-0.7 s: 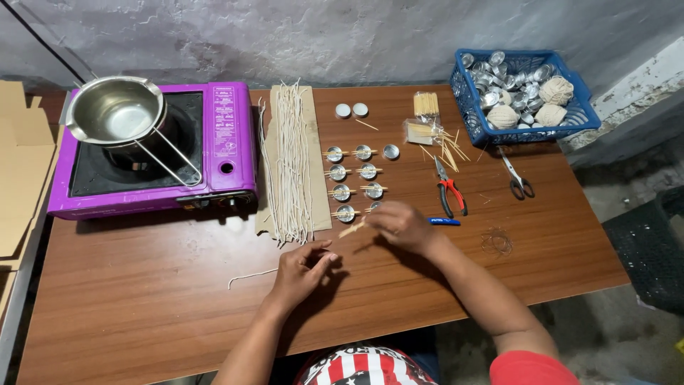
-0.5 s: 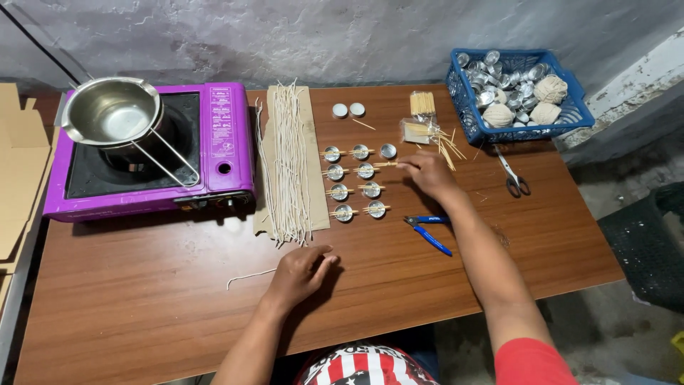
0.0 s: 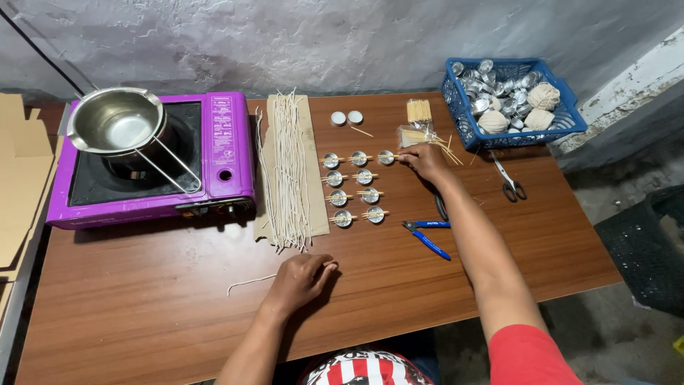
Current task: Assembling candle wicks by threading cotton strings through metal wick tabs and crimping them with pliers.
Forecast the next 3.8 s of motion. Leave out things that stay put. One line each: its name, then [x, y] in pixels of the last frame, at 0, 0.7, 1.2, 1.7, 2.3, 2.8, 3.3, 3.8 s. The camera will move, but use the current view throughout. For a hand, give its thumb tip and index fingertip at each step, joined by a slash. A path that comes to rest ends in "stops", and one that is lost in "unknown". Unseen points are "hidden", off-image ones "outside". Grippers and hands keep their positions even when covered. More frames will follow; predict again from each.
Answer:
white cotton wick string: [251, 281] [251, 281] [251, 281] [251, 281] [285, 265] [302, 260] [312, 258] [317, 259]
left hand: [334, 267]/[333, 259] [332, 266]/[331, 259] [332, 266]/[331, 260] [283, 249]/[283, 243] [274, 281]/[272, 276] [278, 274]/[275, 276] [287, 271]/[286, 269] [297, 269]/[294, 271]
right hand: [400, 157]/[398, 152] [398, 158]/[395, 152] [398, 157]/[396, 151] [415, 174]/[411, 166] [437, 233]/[434, 223] [496, 213]/[493, 205] [520, 190]/[521, 186] [508, 195]/[515, 188]

